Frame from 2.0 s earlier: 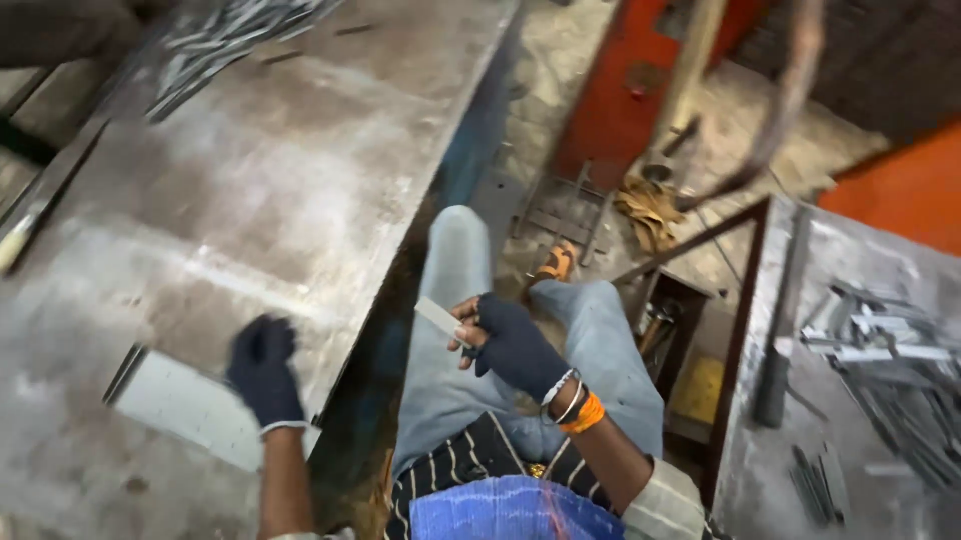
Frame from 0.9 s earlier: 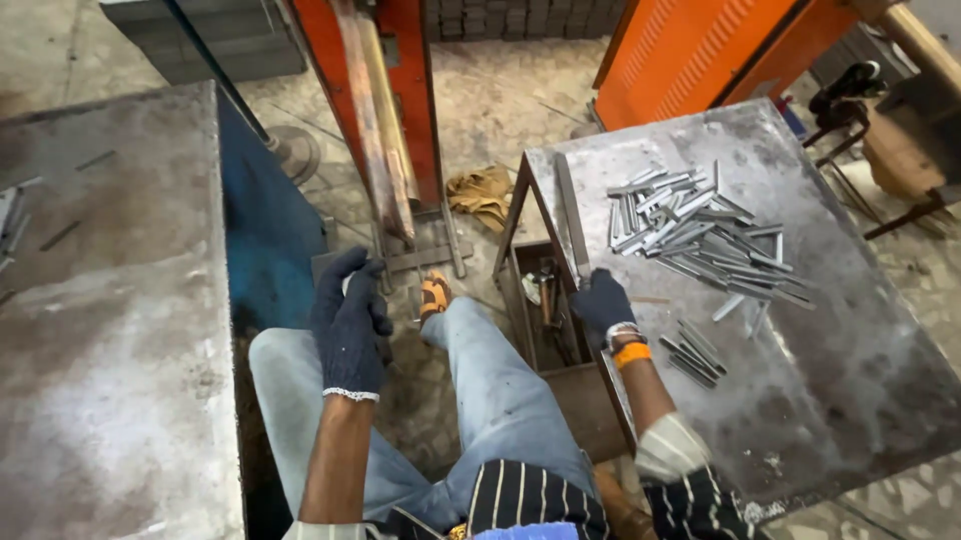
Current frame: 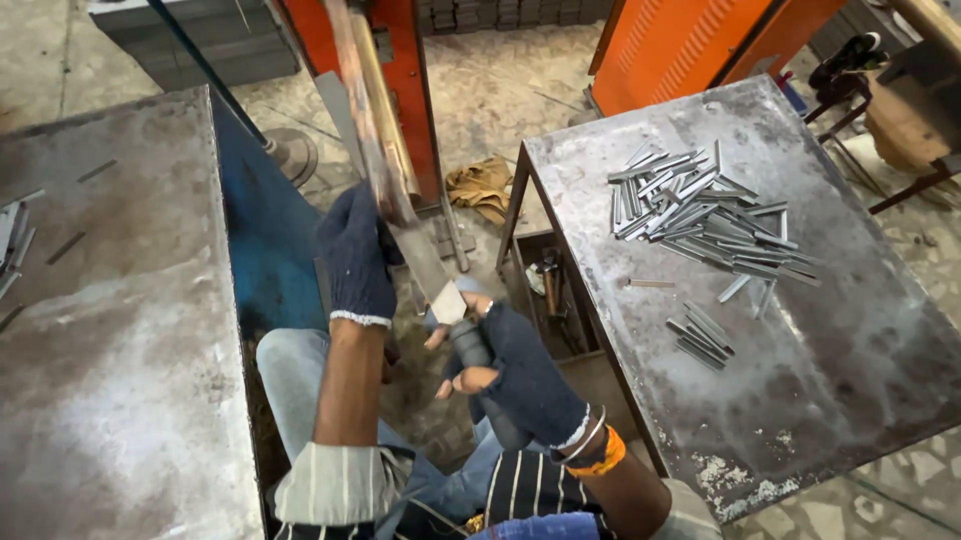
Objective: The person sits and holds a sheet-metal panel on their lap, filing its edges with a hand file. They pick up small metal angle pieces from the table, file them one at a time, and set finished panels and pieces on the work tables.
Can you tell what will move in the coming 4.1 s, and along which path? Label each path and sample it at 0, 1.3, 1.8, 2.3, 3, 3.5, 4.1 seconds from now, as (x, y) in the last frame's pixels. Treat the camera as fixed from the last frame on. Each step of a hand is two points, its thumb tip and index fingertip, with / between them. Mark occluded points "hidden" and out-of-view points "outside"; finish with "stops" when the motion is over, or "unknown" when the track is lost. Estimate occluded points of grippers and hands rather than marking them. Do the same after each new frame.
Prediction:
hand file with black handle: (416, 252) (434, 313) (442, 319) (416, 262) (425, 231) (577, 293) (586, 228)
left hand: (368, 190)/(387, 194) (380, 204)/(396, 213) (377, 193)/(395, 201) (348, 138)/(374, 155) (351, 129)/(374, 152) (380, 234)/(394, 233) (459, 282)/(437, 253)
right hand: (466, 381)/(445, 304) (442, 347)/(425, 351) (445, 337)/(424, 341) (422, 275)/(410, 278) (438, 262)/(434, 283) (576, 308)/(573, 324) (587, 267)/(599, 257)

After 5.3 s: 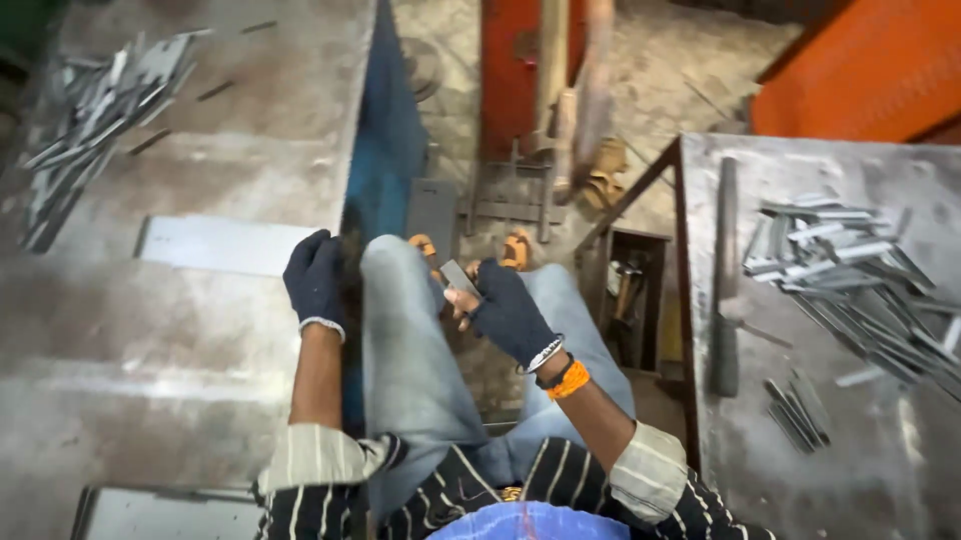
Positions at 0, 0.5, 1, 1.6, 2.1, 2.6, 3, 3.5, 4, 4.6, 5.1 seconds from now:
small flat metal strip: (459, 280) (403, 299) (412, 304) (412, 308) (624, 314) (782, 318) (773, 315) (777, 312) hidden hidden hidden
sheet-metal panel with holes: (228, 245) (252, 262) (258, 281) (292, 281) (503, 330) (620, 355) (619, 356) (618, 349) (588, 323) (528, 332) (517, 333)
small metal angle piece: hidden hidden hidden hidden hidden hidden hidden (776, 295) (601, 319) (537, 331) (554, 298)
left hand: (329, 244)/(327, 235) (336, 293)/(332, 276) (317, 298)/(260, 251) (327, 282)/(252, 260) (472, 305)/(480, 287) (602, 312)/(604, 304) (602, 313)/(602, 302) (593, 305)/(600, 302) (576, 324)/(581, 316) (519, 329)/(523, 320) (503, 326)/(504, 307)
right hand: (449, 292)/(459, 289) (384, 316)/(396, 303) (406, 316)/(422, 309) (402, 318)/(415, 307) (565, 296)/(583, 315) (783, 320)/(792, 318) (776, 321)/(784, 316) (783, 317)/(787, 312) (612, 336)/(627, 325) (544, 350)/(549, 337) (561, 326)/(563, 288)

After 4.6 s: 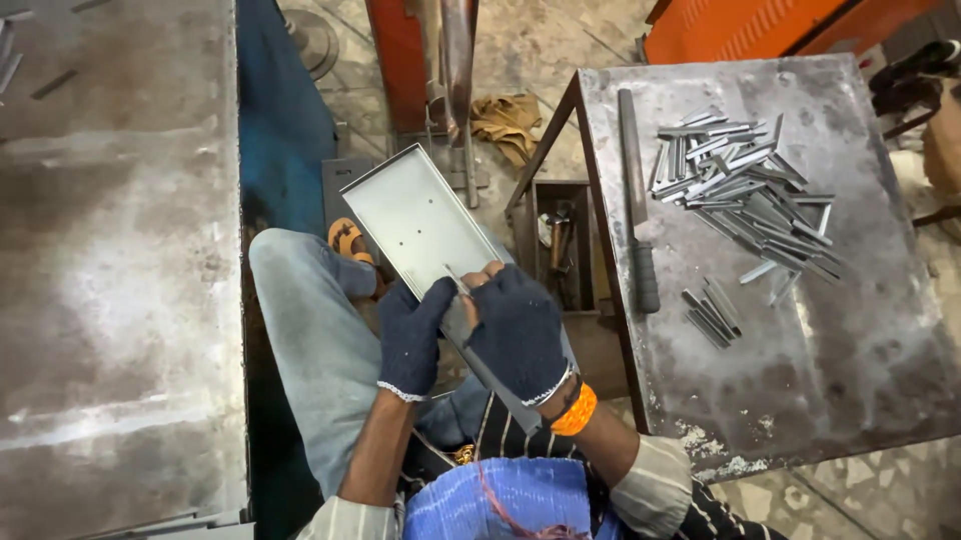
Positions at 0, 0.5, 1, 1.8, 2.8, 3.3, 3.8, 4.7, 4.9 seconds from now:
small flat metal strip: hidden hidden hidden hidden hidden hidden hidden (237, 390) (226, 423)
sheet-metal panel with holes: (447, 282) (431, 284) (430, 238) (431, 200) (415, 150) (419, 144) (424, 196) (131, 473) outside
small metal angle piece: (456, 280) (468, 244) (475, 196) (476, 153) (471, 139) (478, 153) (478, 180) hidden hidden
left hand: (444, 286)/(449, 277) (424, 283)/(425, 266) (433, 233)/(422, 208) (428, 187)/(422, 162) (411, 119)/(412, 98) (411, 120)/(412, 99) (424, 157)/(422, 128) (143, 444)/(134, 441) outside
right hand: (467, 298)/(469, 285) (478, 271)/(474, 233) (481, 221)/(488, 207) (473, 176)/(491, 187) (478, 184)/(492, 177) (474, 188)/(488, 183) (484, 227)/(490, 226) (248, 395)/(265, 382) (232, 422)/(247, 416)

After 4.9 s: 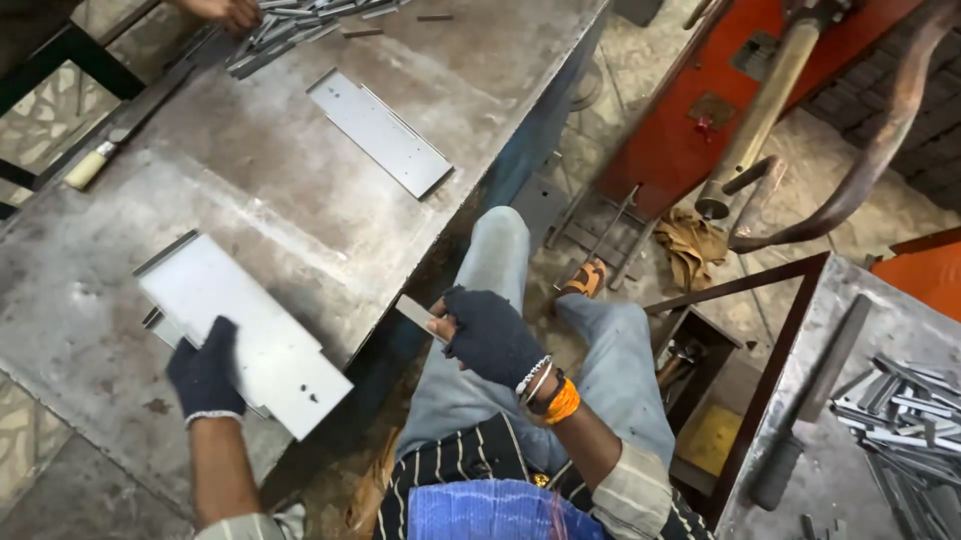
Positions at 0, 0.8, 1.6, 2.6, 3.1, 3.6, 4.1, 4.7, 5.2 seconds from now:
small flat metal strip: (422, 316) (497, 305) (532, 299) hidden hidden hidden hidden hidden hidden
sheet-metal panel with holes: (380, 133) (380, 133) (428, 242) (733, 404) (748, 424) (748, 417) (796, 420) (801, 412) (817, 420)
small metal angle piece: hidden hidden hidden hidden hidden (866, 531) (861, 428) (839, 411) (854, 432)
left hand: (224, 323)/(216, 317) (471, 226)/(440, 194) (463, 257)/(411, 205) (737, 368)/(733, 369) (753, 387)/(749, 383) (753, 380)/(749, 377) (787, 402)/(784, 384) (754, 390)/(754, 374) (773, 403)/(761, 383)
right hand: (430, 320)/(434, 322) (504, 309)/(503, 316) (539, 305)/(534, 307) (846, 506)/(874, 531) outside outside (860, 456)/(864, 483) (845, 430)/(846, 428) (853, 451)/(896, 446)

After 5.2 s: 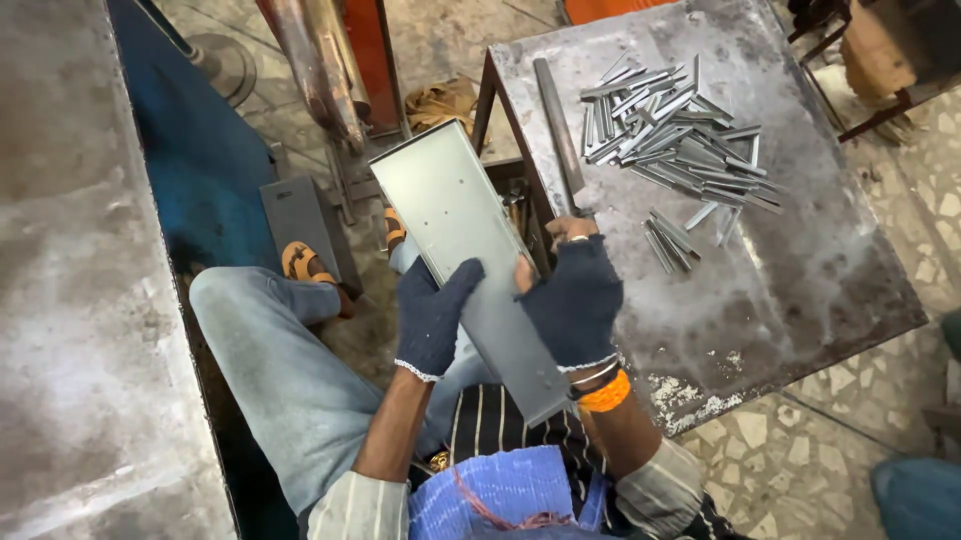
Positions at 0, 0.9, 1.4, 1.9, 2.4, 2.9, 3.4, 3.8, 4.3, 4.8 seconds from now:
sheet-metal panel with holes: (473, 270) (439, 280) (330, 263) (250, 259) (247, 242) (217, 169) (227, 187) (230, 207) (242, 245) (159, 346)
small metal angle piece: (515, 245) (497, 234) (410, 199) (362, 191) (356, 166) (353, 147) (359, 163) (363, 176) (368, 194) hidden
left hand: (473, 266)/(466, 252) (446, 270)/(435, 238) (356, 236)/(345, 203) (312, 229)/(304, 196) (311, 211)/(304, 182) (280, 144)/(281, 123) (288, 155)/(285, 125) (296, 167)/(297, 139) (303, 192)/(309, 169) (250, 248)/(249, 230)
right hand: (527, 257)/(542, 229) (501, 266)/(499, 248) (408, 233)/(422, 231) (360, 223)/(377, 226) (363, 204)/(384, 205) (364, 199)/(379, 191) (365, 209)/(382, 202) (371, 229)/(385, 226) (384, 250)/(393, 245) (290, 244)/(332, 258)

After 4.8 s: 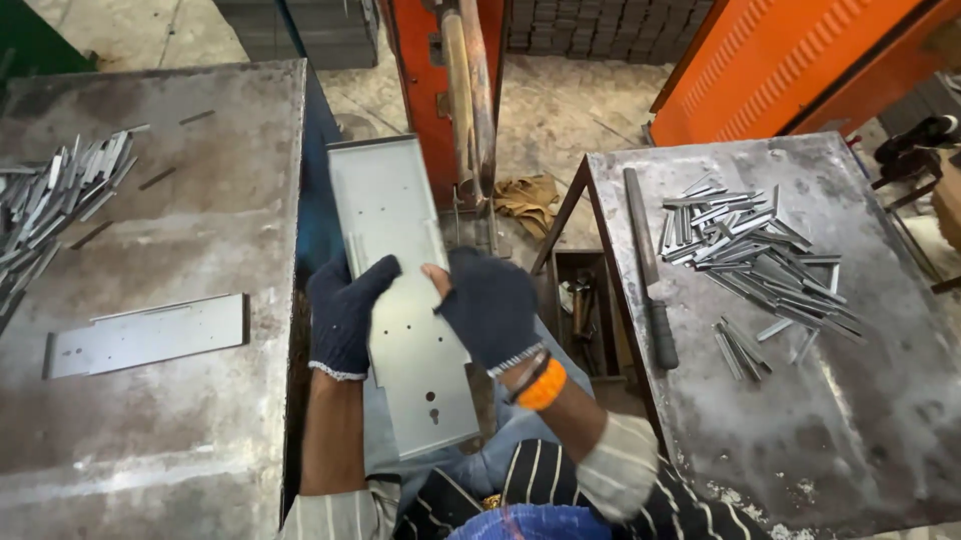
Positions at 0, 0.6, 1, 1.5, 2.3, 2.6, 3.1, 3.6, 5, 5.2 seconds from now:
small flat metal strip: hidden (273, 422) (251, 458) (301, 403) (344, 370) (345, 362) (440, 284) (648, 300) hidden hidden
sheet-metal panel with holes: (402, 295) (175, 517) outside outside outside outside hidden hidden hidden hidden
sheet-metal panel with holes: (146, 334) (146, 334) (146, 334) (146, 334) (257, 371) (274, 358) (402, 316) (586, 332) (600, 317) (596, 312)
left hand: (391, 263)/(389, 250) (156, 497)/(158, 501) outside (272, 350)/(216, 334) (314, 359)/(250, 345) (314, 342)/(241, 322) (390, 288)/(389, 278) (573, 302)/(572, 290) (579, 304)/(581, 295) (582, 296)/(583, 293)
right hand: (427, 264)/(453, 282) (268, 420)/(274, 419) (249, 461)/(259, 457) (305, 403)/(310, 402) (349, 371)/(352, 372) (351, 362)/(353, 363) (439, 283)/(438, 299) (639, 301)/(637, 303) (611, 295)/(614, 284) (605, 305)/(609, 280)

